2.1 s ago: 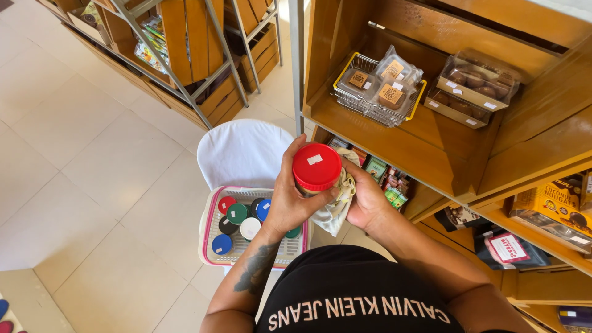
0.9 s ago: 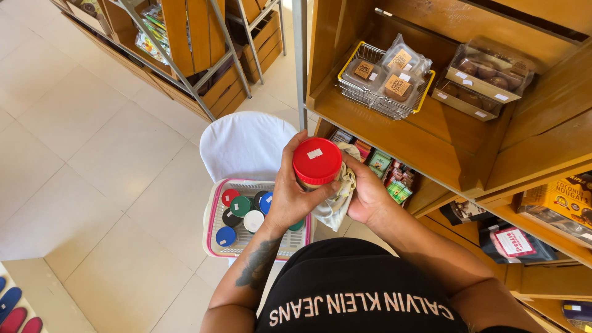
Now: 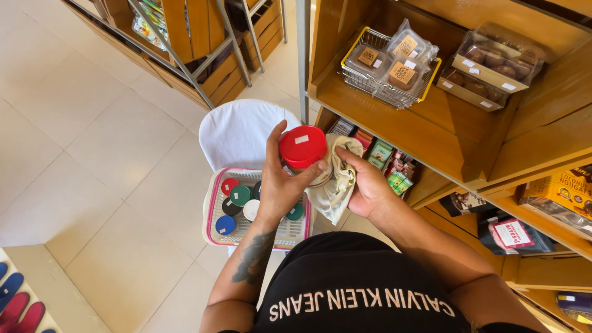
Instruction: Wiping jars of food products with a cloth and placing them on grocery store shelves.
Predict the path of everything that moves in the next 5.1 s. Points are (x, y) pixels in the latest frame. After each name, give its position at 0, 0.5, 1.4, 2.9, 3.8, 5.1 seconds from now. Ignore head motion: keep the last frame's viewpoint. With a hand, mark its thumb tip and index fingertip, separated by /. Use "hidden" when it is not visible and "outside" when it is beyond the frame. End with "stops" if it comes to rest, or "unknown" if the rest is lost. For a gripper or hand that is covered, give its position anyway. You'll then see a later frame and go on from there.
red-lidded jar: (304, 151) (305, 162) (252, 193) (233, 194) (227, 196) (227, 196)
white and yellow cloth: (336, 180) (338, 181) (314, 199) (269, 199) (282, 196) outside
left hand: (329, 168)/(283, 123) (331, 184)/(284, 131) (275, 198)/(237, 180) (249, 201)/(225, 188) (271, 194)/(261, 185) outside
right hand: (339, 150)/(330, 155) (337, 146)/(326, 154) (319, 179)/(310, 180) (269, 182)/(266, 184) (281, 180)/(277, 181) outside

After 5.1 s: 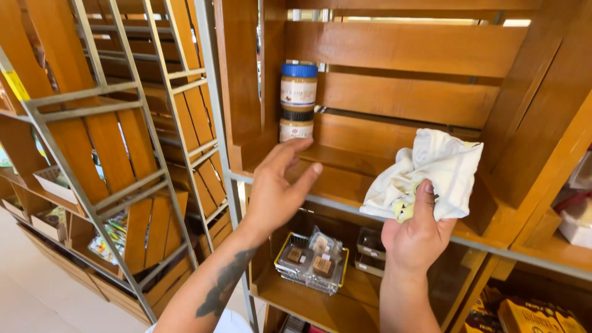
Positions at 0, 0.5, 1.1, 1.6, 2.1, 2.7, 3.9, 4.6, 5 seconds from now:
blue-lidded jar: (298, 86) (302, 86) (298, 71) (238, 271) outside outside outside outside outside
white and yellow cloth: (427, 178) (414, 164) (417, 158) (353, 248) outside outside outside outside outside
left hand: (321, 168)/(313, 141) (316, 100)/(281, 73) (313, 88)/(272, 42) (259, 275)/(219, 245) outside/(184, 312) outside outside outside outside
right hand: (426, 186)/(455, 169) (408, 173)/(434, 149) (404, 176)/(444, 150) (368, 270)/(377, 228) outside outside outside outside outside

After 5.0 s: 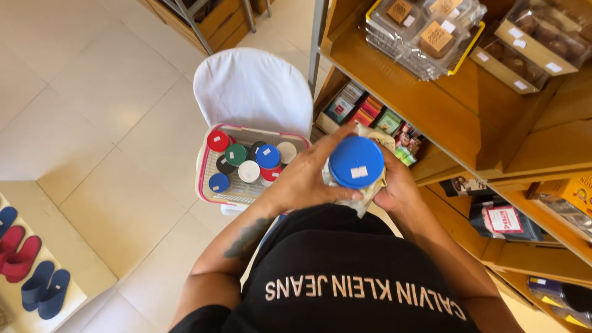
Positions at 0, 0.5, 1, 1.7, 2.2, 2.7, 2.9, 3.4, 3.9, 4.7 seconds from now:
blue-lidded jar: (356, 163) (341, 155) (301, 158) (266, 199) (233, 190) (233, 183) (234, 181) (222, 184) stops
white and yellow cloth: (366, 191) (365, 165) (344, 169) (296, 204) (257, 194) (250, 192) (250, 190) (264, 190) (329, 159) hidden
left hand: (360, 199)/(354, 124) (352, 183)/(331, 130) (323, 173)/(288, 143) (282, 207)/(252, 190) (247, 194)/(220, 185) (248, 183)/(220, 179) (248, 185)/(218, 178) (247, 187)/(227, 175) (319, 162)/(320, 140) unknown
right hand: (377, 140)/(361, 149) (366, 141)/(359, 146) (346, 150)/(340, 151) (286, 201)/(287, 192) (253, 197)/(252, 185) (244, 197)/(244, 183) (246, 196)/(246, 182) (255, 190)/(257, 181) (329, 148)/(323, 149) unknown

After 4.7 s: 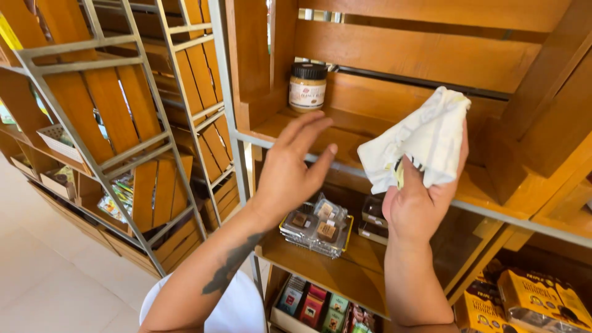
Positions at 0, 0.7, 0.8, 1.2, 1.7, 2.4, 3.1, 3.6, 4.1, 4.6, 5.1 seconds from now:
black-lidded peanut butter jar: (307, 87) (314, 74) (315, 74) (331, 79) (273, 200) outside outside (193, 330) outside outside outside
white and yellow cloth: (418, 143) (415, 115) (412, 115) (409, 119) (229, 266) (272, 288) outside (269, 307) outside (275, 307) outside
left hand: (331, 150)/(330, 122) (323, 76)/(293, 55) (324, 74)/(295, 58) (340, 107)/(320, 47) (258, 254)/(228, 221) outside/(208, 318) outside/(190, 301) (161, 328)/(193, 306) outside/(201, 301) outside/(225, 320) outside
right hand: (400, 160)/(455, 117) (398, 136)/(444, 79) (396, 136)/(441, 80) (389, 131)/(444, 81) (237, 322)/(229, 252) (275, 312)/(267, 299) (262, 308)/(250, 311) (273, 324)/(274, 292) outside/(218, 317) (273, 315)/(267, 321) outside

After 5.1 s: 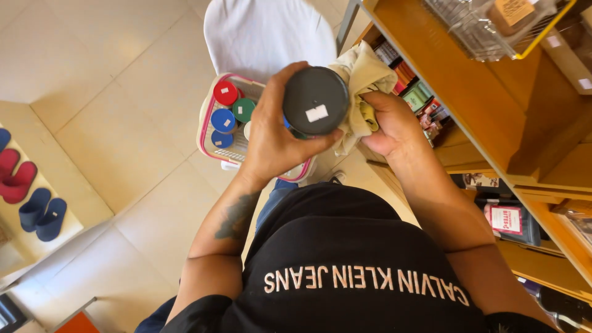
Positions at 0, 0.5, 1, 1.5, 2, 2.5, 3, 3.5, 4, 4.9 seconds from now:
black-lidded peanut butter jar: (314, 102) (300, 137) (311, 157) (313, 152) (315, 151) (320, 140) (320, 133) (318, 131) (318, 132) (303, 148)
white and yellow cloth: (363, 93) (336, 135) (337, 157) (335, 156) (334, 156) (335, 148) (332, 145) (333, 144) (334, 147) (328, 140)
left hand: (335, 135)/(303, 67) (315, 159)/(290, 116) (320, 176)/(306, 142) (318, 164)/(307, 138) (319, 161)/(310, 138) (314, 156)/(320, 128) (314, 147)/(319, 123) (314, 149)/(323, 129) (314, 151)/(320, 133) (336, 132)/(319, 110)
right hand: (362, 97)/(348, 88) (331, 128)/(329, 125) (337, 153)/(338, 148) (331, 156)/(332, 149) (330, 156)/(331, 148) (328, 150)/(333, 138) (323, 144)/(331, 132) (325, 145)/(332, 135) (329, 149)/(334, 137) (329, 142)/(329, 127)

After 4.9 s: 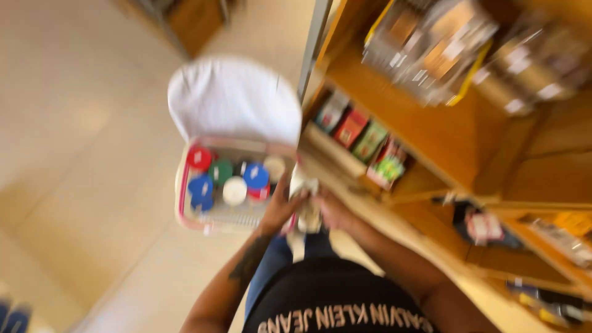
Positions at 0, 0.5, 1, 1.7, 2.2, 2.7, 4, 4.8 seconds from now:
white and yellow cloth: (303, 199) (310, 188) (333, 202) (318, 196) (320, 205) (411, 199) outside outside
left hand: (310, 192)/(290, 170) (295, 170)/(297, 163) (305, 201)/(296, 168) (278, 197)/(287, 184) (308, 194)/(316, 185) (402, 194)/(396, 146) outside outside
right hand: (306, 199)/(303, 184) (325, 192)/(319, 180) (332, 188)/(326, 173) (352, 181)/(350, 179) (355, 199)/(342, 178) (448, 204)/(447, 155) outside outside

